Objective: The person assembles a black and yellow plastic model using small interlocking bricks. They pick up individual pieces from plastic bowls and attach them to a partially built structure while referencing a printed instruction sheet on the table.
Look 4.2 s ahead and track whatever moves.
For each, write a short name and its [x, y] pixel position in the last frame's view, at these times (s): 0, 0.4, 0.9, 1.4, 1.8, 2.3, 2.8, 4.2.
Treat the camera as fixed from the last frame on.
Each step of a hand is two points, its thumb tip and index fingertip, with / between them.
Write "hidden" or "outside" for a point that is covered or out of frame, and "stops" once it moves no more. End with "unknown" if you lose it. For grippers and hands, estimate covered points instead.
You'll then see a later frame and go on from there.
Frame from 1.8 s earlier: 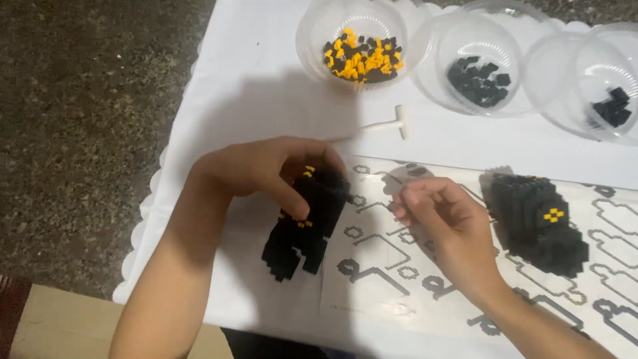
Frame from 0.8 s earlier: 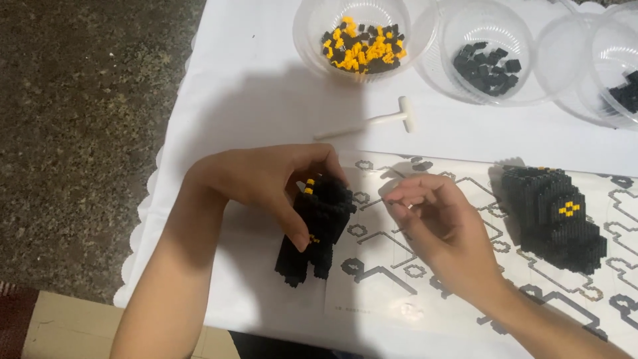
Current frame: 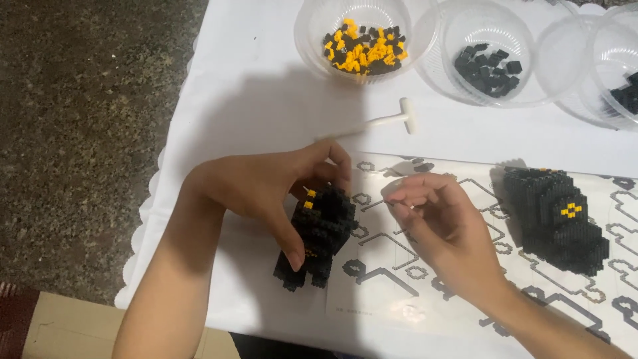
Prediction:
left hand: [297, 267]/[339, 185] [296, 271]/[325, 183] [295, 269]/[321, 189] [298, 267]/[324, 183] [302, 259]/[324, 182] [306, 248]/[325, 182] [313, 238]/[321, 181] [312, 242]/[323, 177]
right hand: [400, 212]/[399, 188] [399, 211]/[398, 187] [399, 211]/[400, 188] [401, 212]/[400, 189] [389, 264]/[379, 248] [402, 223]/[395, 203] [404, 217]/[394, 201] [402, 216]/[401, 182]

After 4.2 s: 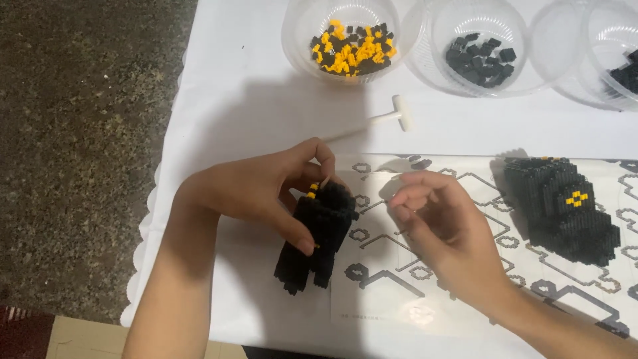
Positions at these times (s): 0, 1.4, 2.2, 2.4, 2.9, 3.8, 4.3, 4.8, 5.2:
black and yellow hollow brick model: [316, 235] [314, 233] [311, 234] [310, 235] [313, 245] [309, 248] [310, 251] [312, 251] [308, 247]
left hand: [309, 250]/[318, 183] [311, 241]/[317, 181] [306, 243]/[313, 183] [304, 242]/[310, 182] [295, 280]/[320, 195] [292, 275]/[324, 198] [285, 294]/[346, 193] [284, 295]/[350, 196] [285, 291]/[345, 192]

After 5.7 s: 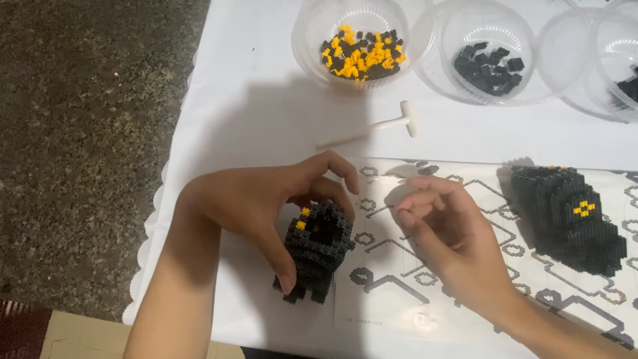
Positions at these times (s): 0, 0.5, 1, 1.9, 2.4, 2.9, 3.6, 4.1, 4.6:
black and yellow hollow brick model: [315, 249] [314, 252] [314, 251] [315, 251] [314, 251] [314, 252] [384, 225] [424, 255] [549, 170]
left hand: [286, 294]/[355, 197] [287, 293]/[354, 198] [284, 296]/[355, 198] [286, 295]/[355, 197] [286, 295]/[353, 197] [292, 284]/[351, 194] [367, 253]/[402, 160] [424, 287]/[455, 193] [535, 45]/[532, 30]
right hand: [406, 222]/[403, 185] [406, 222]/[403, 185] [405, 222]/[402, 185] [405, 223]/[401, 186] [403, 222]/[398, 188] [404, 223]/[398, 189] [402, 281]/[387, 204] [404, 288]/[384, 213] [526, 188]/[530, 153]

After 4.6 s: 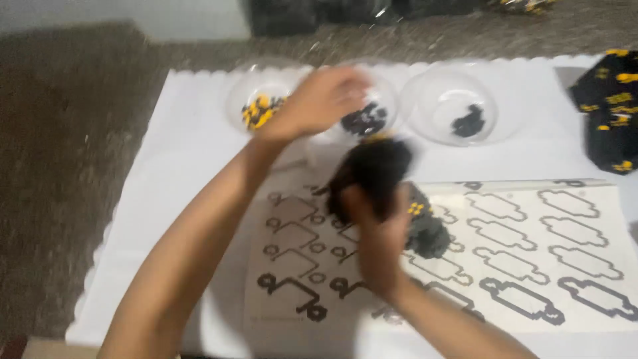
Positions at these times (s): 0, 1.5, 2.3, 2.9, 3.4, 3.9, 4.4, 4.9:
black and yellow hollow brick model: [371, 183] [374, 185] [354, 186] [354, 195] [366, 188] [394, 160] [419, 153] [423, 156]
small black bricks: hidden hidden hidden hidden [324, 197] [263, 149] [249, 139] hidden
left hand: [361, 104]/[364, 95] [362, 85]/[378, 93] [292, 160]/[306, 151] [300, 191]/[300, 175] [328, 213]/[314, 181] [269, 161]/[263, 133] [257, 152]/[254, 124] [251, 150]/[243, 132]
right hand: [350, 196]/[365, 174] [361, 195]/[380, 165] [326, 189]/[345, 167] [302, 212]/[345, 170] [339, 187]/[385, 161] [359, 165]/[387, 129] [415, 163]/[408, 132] [428, 157]/[394, 153]

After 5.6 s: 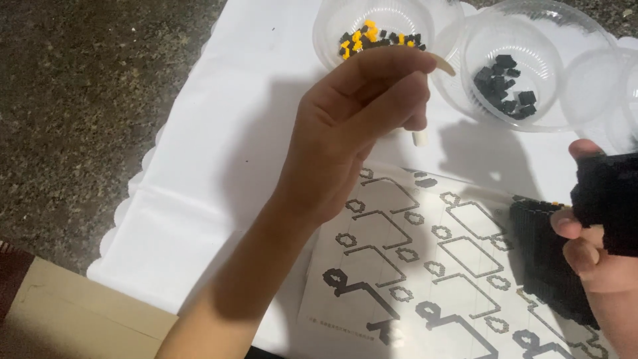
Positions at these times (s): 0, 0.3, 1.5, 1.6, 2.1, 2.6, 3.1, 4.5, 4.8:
black and yellow hollow brick model: [614, 201] [611, 206] [608, 207] [606, 206] [604, 208] [605, 210] [604, 210] [603, 203] [603, 204]
left hand: [410, 89]/[427, 66] [414, 93]/[425, 74] [419, 105]/[421, 86] [420, 108]/[421, 90] [416, 108]/[417, 90] [417, 105]/[418, 94] [415, 104]/[417, 91] [418, 105]/[431, 83] [418, 108]/[431, 84]
right hand: outside/[582, 145] outside/[573, 153] outside/[568, 147] outside/[604, 142] outside outside outside/[637, 148] outside/[580, 145] outside

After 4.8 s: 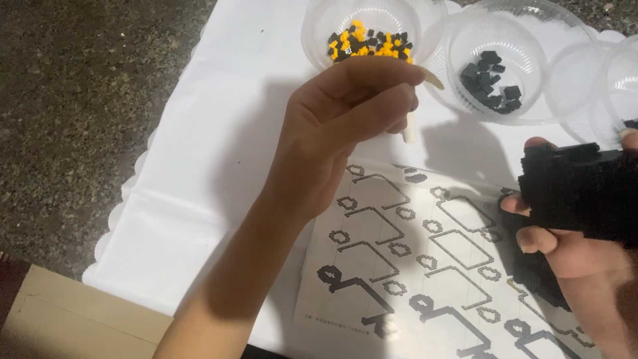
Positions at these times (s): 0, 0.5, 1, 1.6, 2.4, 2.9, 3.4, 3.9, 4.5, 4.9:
black and yellow hollow brick model: [587, 192] [587, 193] [587, 191] [591, 189] [590, 191] [591, 196] [594, 177] [570, 169] [571, 174] [584, 190]
small black bricks: hidden hidden [409, 99] [408, 98] hidden hidden hidden hidden hidden [400, 65]
left hand: [398, 102]/[410, 78] [400, 102]/[410, 82] [397, 96]/[412, 78] [396, 94]/[415, 76] [400, 102]/[407, 79] [401, 104]/[408, 82] [401, 98]/[418, 77] [403, 92]/[418, 67] [392, 83]/[411, 47] [383, 64]/[418, 55]
right hand: outside/[622, 138] outside/[595, 133] [616, 150]/[545, 140] [521, 228]/[527, 180] [525, 226]/[550, 150] [525, 210]/[563, 141] [543, 203]/[584, 138] [536, 203]/[572, 142] [531, 205]/[572, 136] [522, 207]/[563, 140]

